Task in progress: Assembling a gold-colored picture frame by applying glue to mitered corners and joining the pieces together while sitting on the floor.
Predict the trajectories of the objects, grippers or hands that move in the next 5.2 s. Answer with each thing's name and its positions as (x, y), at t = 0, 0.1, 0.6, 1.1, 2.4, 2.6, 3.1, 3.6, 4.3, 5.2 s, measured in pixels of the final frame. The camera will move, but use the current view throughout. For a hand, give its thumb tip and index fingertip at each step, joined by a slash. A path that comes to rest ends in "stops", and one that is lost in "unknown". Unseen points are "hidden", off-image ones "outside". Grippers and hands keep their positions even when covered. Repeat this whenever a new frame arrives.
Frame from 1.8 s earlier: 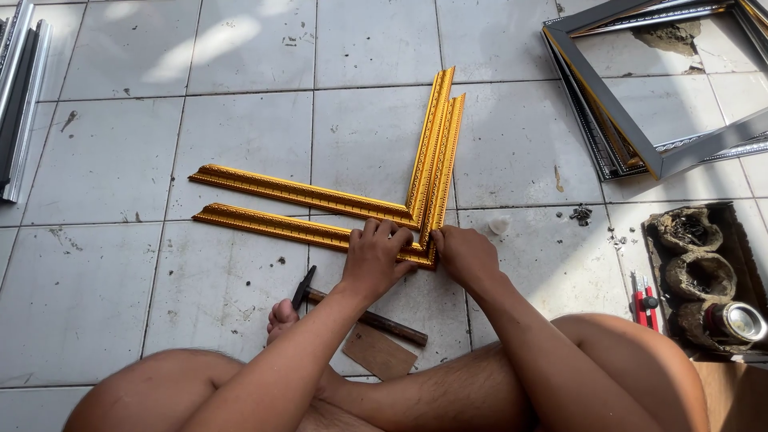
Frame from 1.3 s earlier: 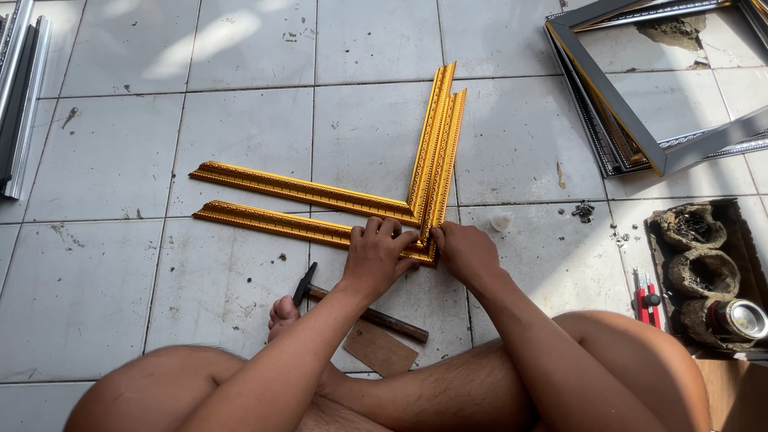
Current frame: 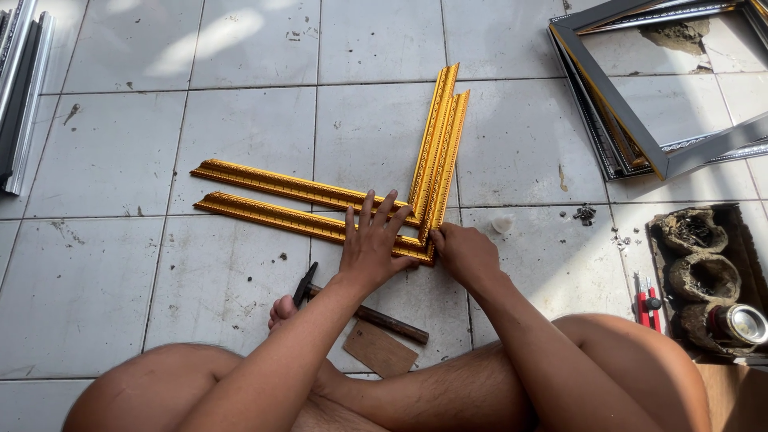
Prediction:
L-shaped gold frame half: (362, 203) (362, 203) (347, 196) stops
small white glue bottle: (502, 224) (502, 224) (502, 224) (502, 224) (502, 224) (502, 224) (502, 224) (502, 224) (502, 224) (449, 243)
left hand: (411, 261)/(409, 210) (414, 260)/(408, 210) (413, 259)/(397, 217) (414, 258)/(404, 238) (413, 259)/(405, 237) (412, 260)/(406, 237) (413, 260)/(406, 236) (412, 259)/(426, 234) (416, 261)/(425, 252) (403, 252)/(407, 232)
right hand: (437, 231)/(441, 244) (437, 231)/(440, 243) (435, 231)/(439, 242) (432, 232)/(438, 247) (430, 234)/(436, 245) (428, 235)/(436, 247) (428, 231)/(436, 244) (427, 244)/(434, 261) (528, 251)/(534, 241) (443, 239)/(440, 243)

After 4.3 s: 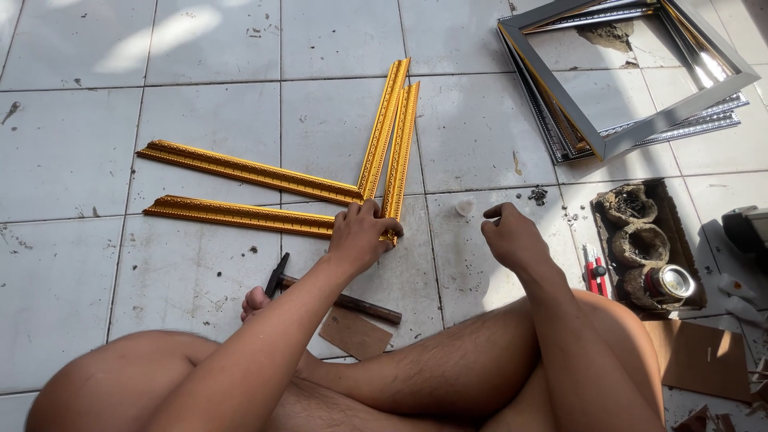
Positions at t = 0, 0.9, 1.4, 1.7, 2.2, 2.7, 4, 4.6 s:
small white glue bottle: (463, 209) (418, 224) (416, 225) (416, 221) (456, 198) stops
left hand: (388, 245)/(395, 235) (374, 237)/(377, 217) (373, 236)/(377, 215) (373, 236)/(377, 215) (376, 234)/(382, 213) (376, 233)/(382, 212) (379, 240)/(376, 215) (382, 244)/(379, 219)
right hand: (490, 227)/(496, 219) (412, 220)/(410, 226) (409, 223)/(408, 226) (410, 222)/(411, 223) (449, 207)/(454, 195) (461, 220)/(479, 205) (395, 219)/(403, 235) (390, 225)/(399, 239)

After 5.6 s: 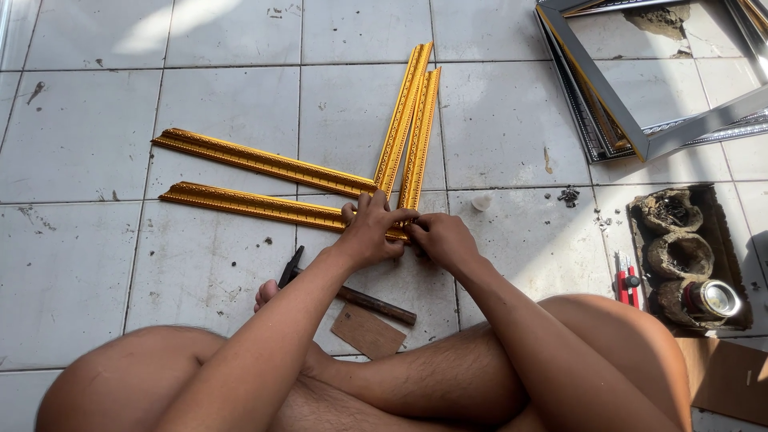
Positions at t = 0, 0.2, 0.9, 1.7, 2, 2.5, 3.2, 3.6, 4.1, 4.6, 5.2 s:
small white glue bottle: (480, 202) (480, 202) (480, 202) (437, 255) (428, 255) (429, 256) (430, 256) (431, 258) (491, 207) (504, 199) (504, 199)
right hand: (409, 229)/(415, 239) (410, 230)/(415, 241) (499, 208)/(502, 211) (436, 267)/(441, 252) (431, 268)/(439, 258) (427, 264)/(438, 259) (425, 262)/(437, 258) (425, 261)/(437, 259) (477, 209)/(488, 196) (487, 221)/(514, 205) (465, 198)/(435, 233)

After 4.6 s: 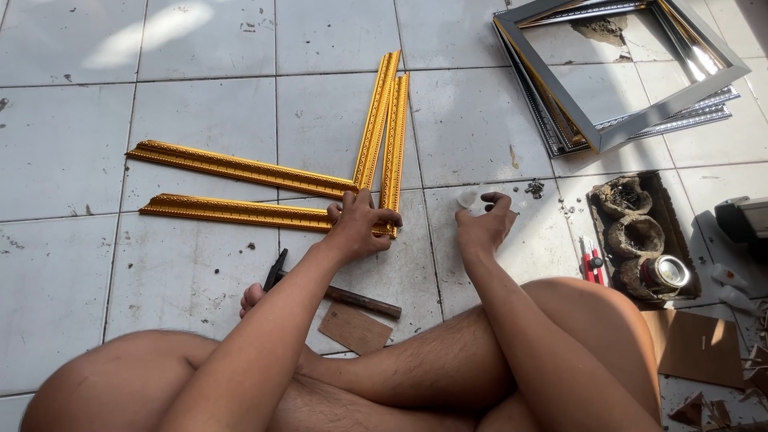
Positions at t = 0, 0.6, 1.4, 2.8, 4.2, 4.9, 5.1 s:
long gold frame strip: (266, 216) (265, 212) (266, 188) (267, 193) (260, 212) (270, 211) (270, 210)
left hand: (385, 238)/(399, 224) (384, 238)/(396, 223) (379, 222)/(392, 208) (313, 204)/(328, 209) (333, 232)/(349, 211) (346, 234)/(362, 206) (353, 233)/(366, 202)
right hand: (464, 215)/(488, 199) (442, 193)/(415, 227) (426, 196)/(419, 216) (406, 194)/(398, 217) (396, 204)/(397, 223) (390, 209)/(392, 217) (389, 203)/(390, 218)

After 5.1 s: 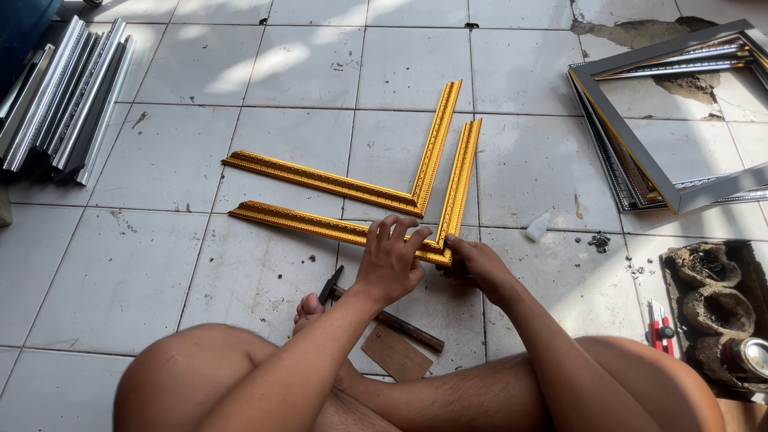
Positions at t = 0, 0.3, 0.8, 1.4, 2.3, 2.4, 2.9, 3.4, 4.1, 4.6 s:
long gold frame strip: (337, 230) (334, 229) (334, 231) (333, 225) (338, 214) (340, 213) (344, 180) (353, 172) (371, 118) (359, 124)
short gold frame strip: (458, 188) (456, 186) (454, 187) (456, 191) (464, 190) (465, 187) (486, 177) (500, 178) (545, 209) (553, 228)
left hand: (410, 261)/(427, 233) (421, 247)/(413, 253) (406, 255)/(393, 256) (406, 255)/(394, 251) (404, 248)/(393, 245) (404, 248)/(393, 244) (403, 234)/(395, 222) (399, 233)/(390, 214) (422, 250)/(398, 188) (420, 255)/(415, 216)
right hand: (448, 237)/(446, 250) (446, 233)/(445, 254) (444, 236)/(443, 254) (444, 239)/(442, 239) (439, 243)/(442, 242) (440, 241)/(443, 240) (440, 236)/(442, 232) (438, 239)/(443, 233) (423, 248)/(429, 235) (424, 253)/(424, 232)

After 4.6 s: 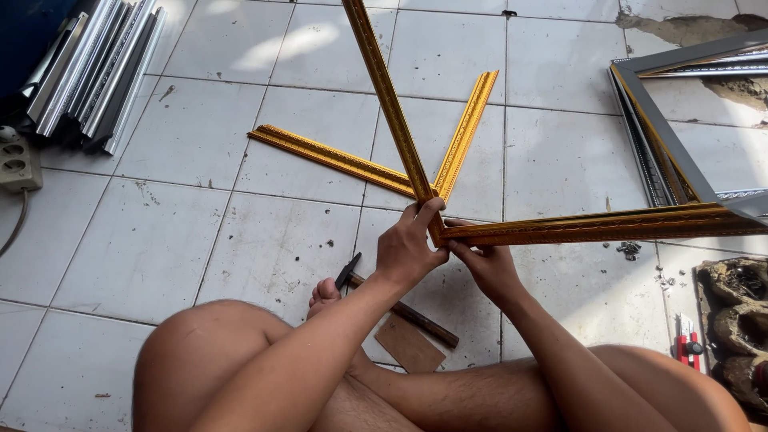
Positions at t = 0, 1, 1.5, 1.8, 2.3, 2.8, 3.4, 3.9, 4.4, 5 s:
long gold frame strip: (391, 106) (390, 102) (394, 101) (389, 99) (397, 98) (400, 108) (430, 100) (423, 95) (435, 111) (442, 120)
short gold frame strip: (594, 226) (580, 243) (581, 265) (567, 287) (561, 297) (553, 304) (546, 330) (546, 329) (526, 343) (503, 354)
small white glue bottle: (569, 226) (569, 226) (569, 226) (569, 226) (569, 226) (569, 226) (593, 231) (555, 223) (486, 249) (487, 247)
left hand: (444, 245)/(442, 205) (441, 249)/(437, 209) (438, 247)/(437, 210) (444, 249)/(435, 212) (441, 253)/(433, 216) (452, 246)/(438, 213) (451, 257)/(450, 227) (450, 253)/(448, 224) (451, 254)/(452, 227) (454, 254)/(453, 233)
right hand: (449, 243)/(450, 222) (440, 249)/(442, 226) (444, 245)/(440, 221) (442, 247)/(436, 220) (436, 255)/(439, 257) (629, 199)/(624, 224) (583, 226)/(604, 234) (543, 227)/(553, 227) (487, 257)/(487, 243) (488, 256)/(488, 244)

